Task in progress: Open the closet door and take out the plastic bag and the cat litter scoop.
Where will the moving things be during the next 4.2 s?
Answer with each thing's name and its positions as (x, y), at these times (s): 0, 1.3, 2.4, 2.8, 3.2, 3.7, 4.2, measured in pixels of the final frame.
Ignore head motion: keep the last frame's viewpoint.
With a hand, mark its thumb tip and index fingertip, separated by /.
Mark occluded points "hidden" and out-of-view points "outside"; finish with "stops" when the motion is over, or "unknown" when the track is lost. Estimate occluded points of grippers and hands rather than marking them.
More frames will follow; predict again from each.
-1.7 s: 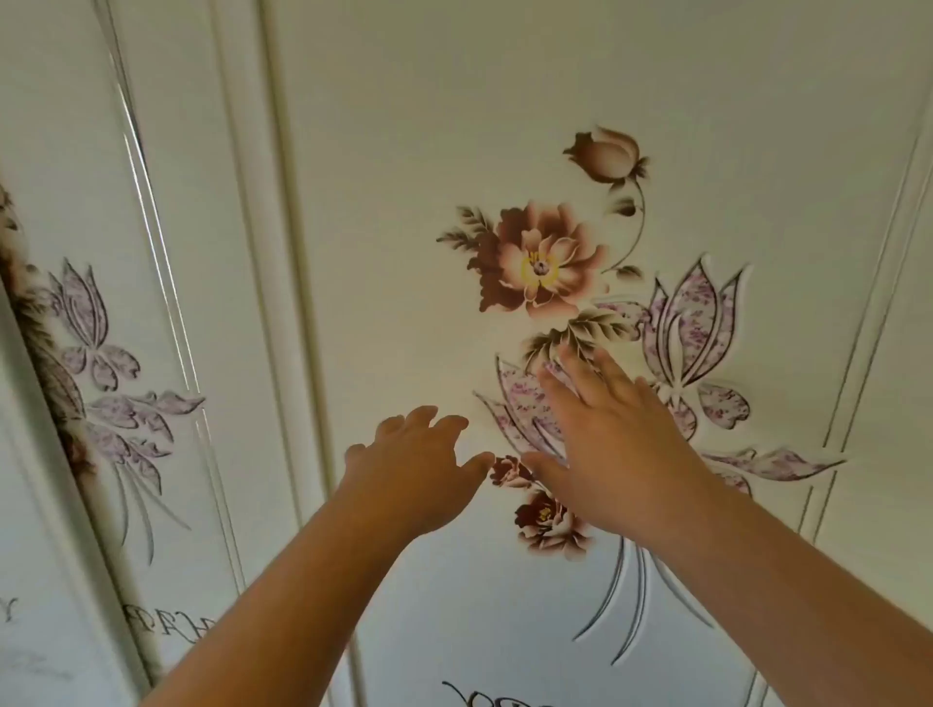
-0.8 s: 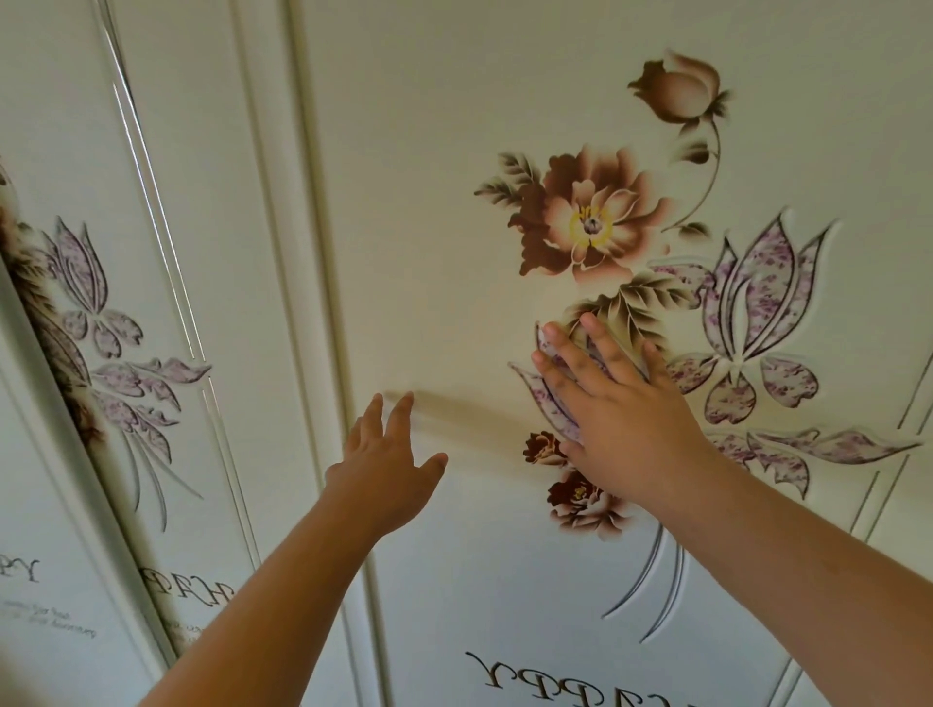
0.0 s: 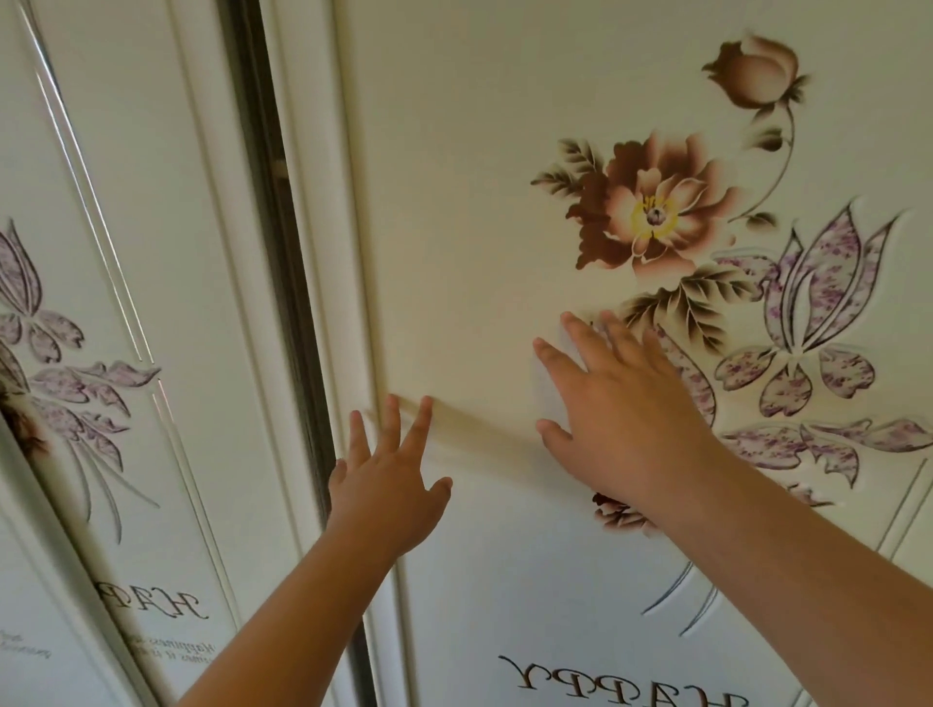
white sliding closet door with flower print: (692, 357) (612, 390) (598, 406) (607, 409) (616, 406) (615, 409) (622, 418)
left hand: (453, 471)/(425, 390) (350, 434)/(349, 414) (350, 437)/(351, 417) (349, 438)/(347, 420) (354, 439)/(353, 421) (344, 439)/(347, 420) (343, 441)/(348, 415)
right hand: (535, 413)/(540, 328) (332, 436)/(343, 359) (310, 443)/(338, 364) (300, 441)/(332, 367) (305, 440)/(338, 367) (294, 436)/(330, 365) (294, 438)/(332, 370)

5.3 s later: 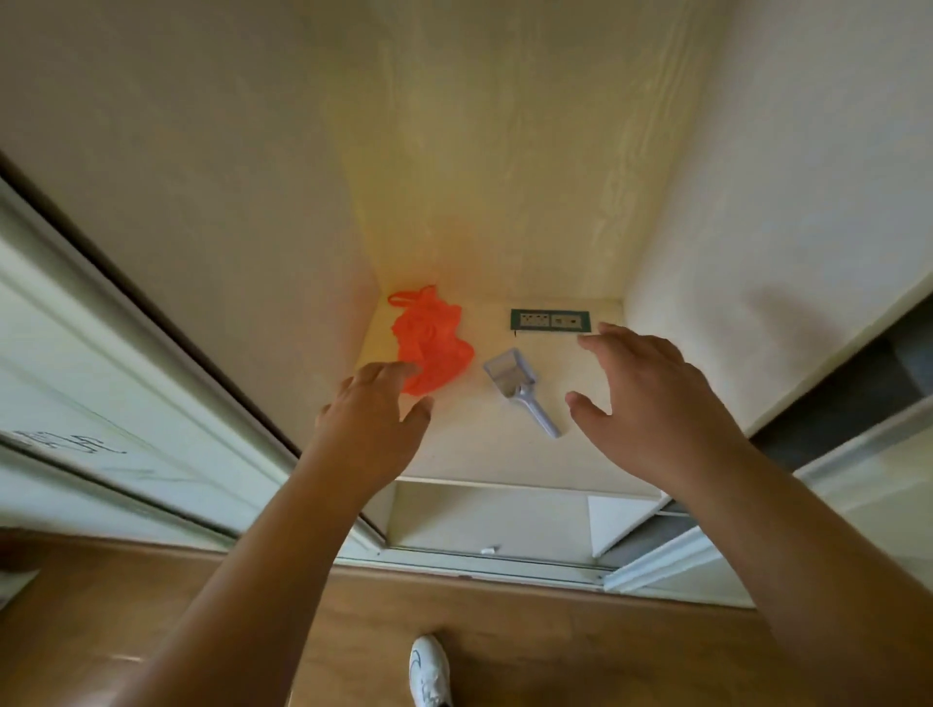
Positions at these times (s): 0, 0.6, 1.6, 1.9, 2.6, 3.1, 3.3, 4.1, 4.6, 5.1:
red plastic bag: (430, 343) (430, 343) (430, 343) (431, 333) (460, 311) (446, 292) (457, 294) (455, 308) (460, 311) (455, 286)
left hand: (427, 396)/(416, 364) (414, 391)/(408, 371) (433, 363)/(427, 344) (437, 360)/(420, 343) (445, 321)/(454, 310) (455, 300)/(448, 261) (470, 283)/(429, 208) (419, 252)/(419, 218) (458, 190)/(455, 198) (409, 207)/(420, 174)
right hand: (573, 391)/(584, 337) (519, 396)/(533, 366) (478, 353)/(482, 325) (469, 347)/(476, 320) (446, 265)/(466, 254) (476, 265)/(467, 252) (487, 259)/(472, 251) (439, 260)/(448, 207) (464, 258)/(452, 237) (457, 223)/(450, 233)

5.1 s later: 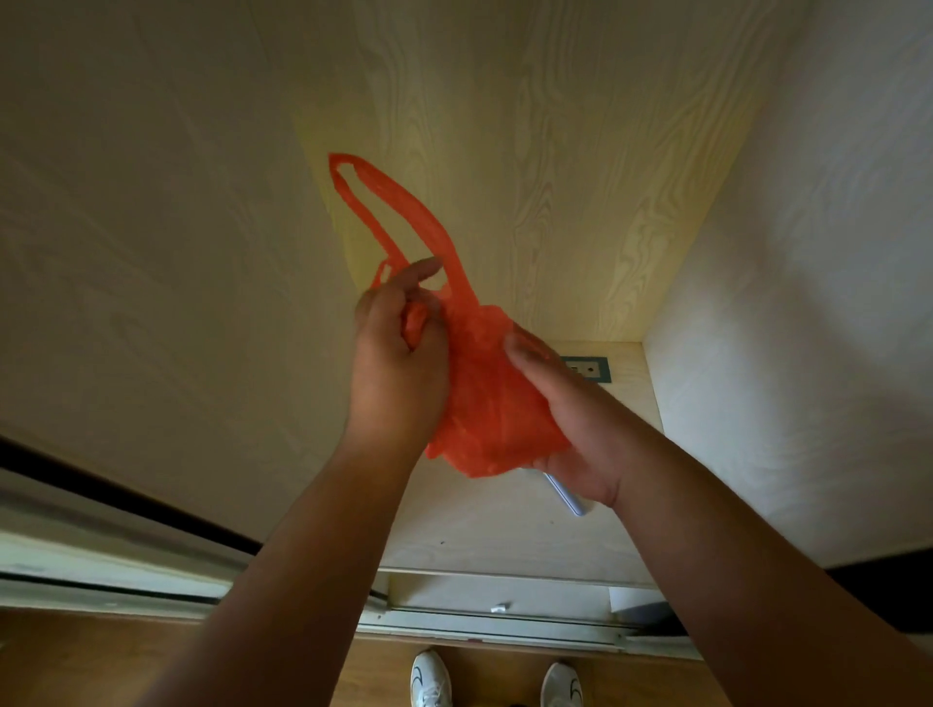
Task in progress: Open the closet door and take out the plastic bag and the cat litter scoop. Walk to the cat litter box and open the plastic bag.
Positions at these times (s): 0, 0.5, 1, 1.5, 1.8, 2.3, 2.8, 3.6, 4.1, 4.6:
red plastic bag: (484, 391) (499, 398) (493, 412) (471, 408) (460, 433) (448, 447) (447, 457) (445, 480) (472, 469) (486, 452)
gray slotted cat litter scoop: (564, 493) (564, 493) (564, 493) (564, 493) (564, 493) (564, 493) (564, 493) (520, 453) (532, 433) (522, 418)
left hand: (430, 310)/(444, 265) (504, 369)/(458, 293) (510, 385)/(495, 354) (498, 409)/(465, 300) (482, 415)/(476, 372) (477, 404)/(461, 386) (465, 412)/(453, 408) (461, 430)/(447, 429) (486, 414)/(470, 413) (520, 391)/(500, 387)
right hand: (498, 338)/(480, 331) (488, 348)/(484, 338) (494, 359)/(479, 346) (488, 368)/(469, 353) (472, 382)/(461, 377) (463, 381)/(459, 387) (521, 462)/(538, 441) (546, 498)/(557, 485) (554, 434)/(556, 436) (591, 417)/(601, 416)

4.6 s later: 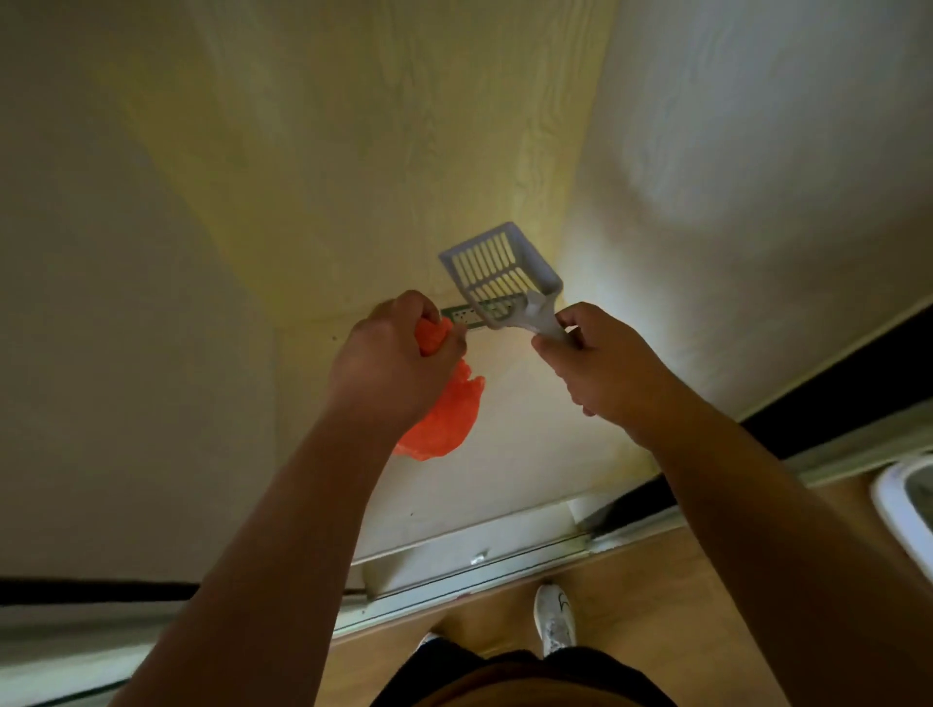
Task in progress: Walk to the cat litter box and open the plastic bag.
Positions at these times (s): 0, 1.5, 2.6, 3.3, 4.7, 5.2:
red plastic bag: (442, 398) outside outside outside outside outside
gray slotted cat litter scoop: (513, 290) outside hidden outside outside outside
left hand: (461, 325)/(438, 327) outside outside outside outside outside
right hand: (537, 333)/(545, 331) outside outside outside outside outside

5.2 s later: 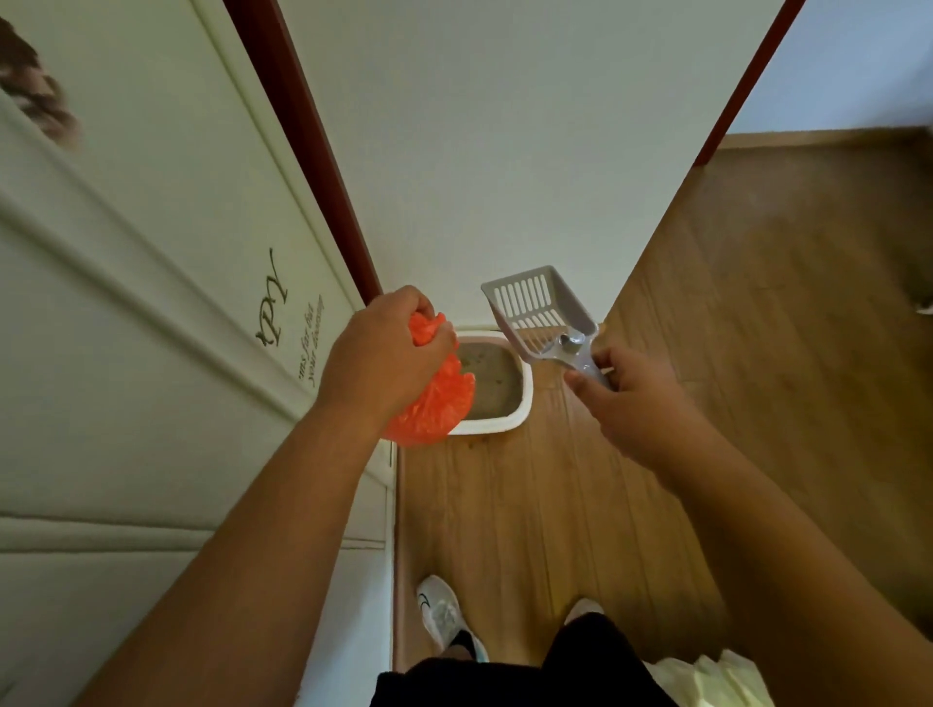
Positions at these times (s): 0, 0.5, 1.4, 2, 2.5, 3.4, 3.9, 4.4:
red plastic bag: (434, 388) (438, 373) (475, 415) (492, 417) (503, 401) (493, 402) (491, 414) (490, 418)
gray slotted cat litter scoop: (548, 325) (554, 302) (522, 375) (518, 371) (507, 365) (523, 361) (514, 368) (505, 373)
left hand: (448, 317)/(436, 317) (441, 318)/(429, 321) (478, 388)/(472, 391) (498, 400)/(492, 393) (516, 411)/(499, 378) (471, 405)/(468, 399) (481, 394)/(474, 398) (470, 390)/(473, 389)
right hand: (568, 368)/(569, 366) (573, 328)/(573, 331) (529, 396)/(531, 391) (518, 388)/(517, 388) (501, 392)/(505, 382) (525, 386)/(531, 378) (511, 407)/(521, 391) (508, 410)/(509, 394)

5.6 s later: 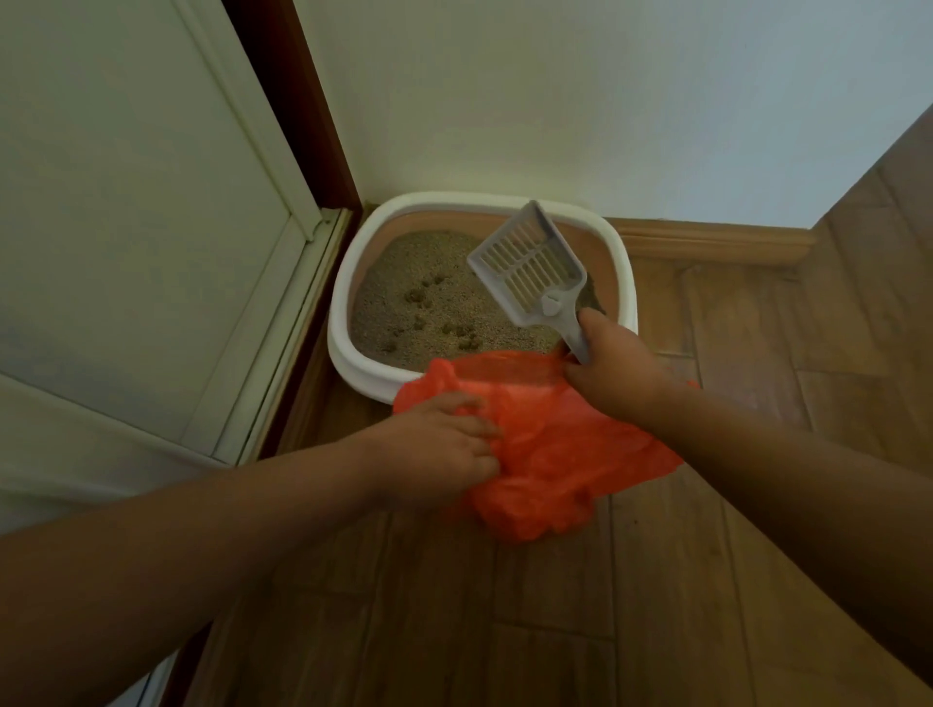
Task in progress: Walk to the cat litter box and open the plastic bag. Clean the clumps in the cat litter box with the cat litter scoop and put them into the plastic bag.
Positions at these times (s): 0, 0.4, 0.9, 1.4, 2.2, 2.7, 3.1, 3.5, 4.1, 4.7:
red plastic bag: (536, 440) (547, 493) (525, 518) (520, 508) (516, 482) (508, 489) (511, 487) (512, 484) (495, 471) (490, 475)
gray slotted cat litter scoop: (536, 277) (523, 282) (518, 301) (527, 308) (571, 380) (517, 328) (497, 331) (503, 342) (491, 341) (464, 334)
left hand: (464, 484)/(491, 470) (514, 606)/(533, 555) (470, 472)/(503, 415) (504, 443)/(487, 407) (427, 422)/(441, 355) (437, 410)/(460, 384) (434, 392)/(446, 385) (432, 390)/(452, 371) (417, 374)/(436, 350) (422, 372)/(436, 347)
right hand: (569, 363)/(571, 346) (564, 361)/(567, 347) (553, 386)/(559, 362) (542, 414)/(553, 381) (595, 493)/(604, 434) (550, 388)/(559, 356) (534, 352)/(553, 364) (543, 346)/(552, 365) (519, 342)/(533, 355) (482, 339)/(486, 358)

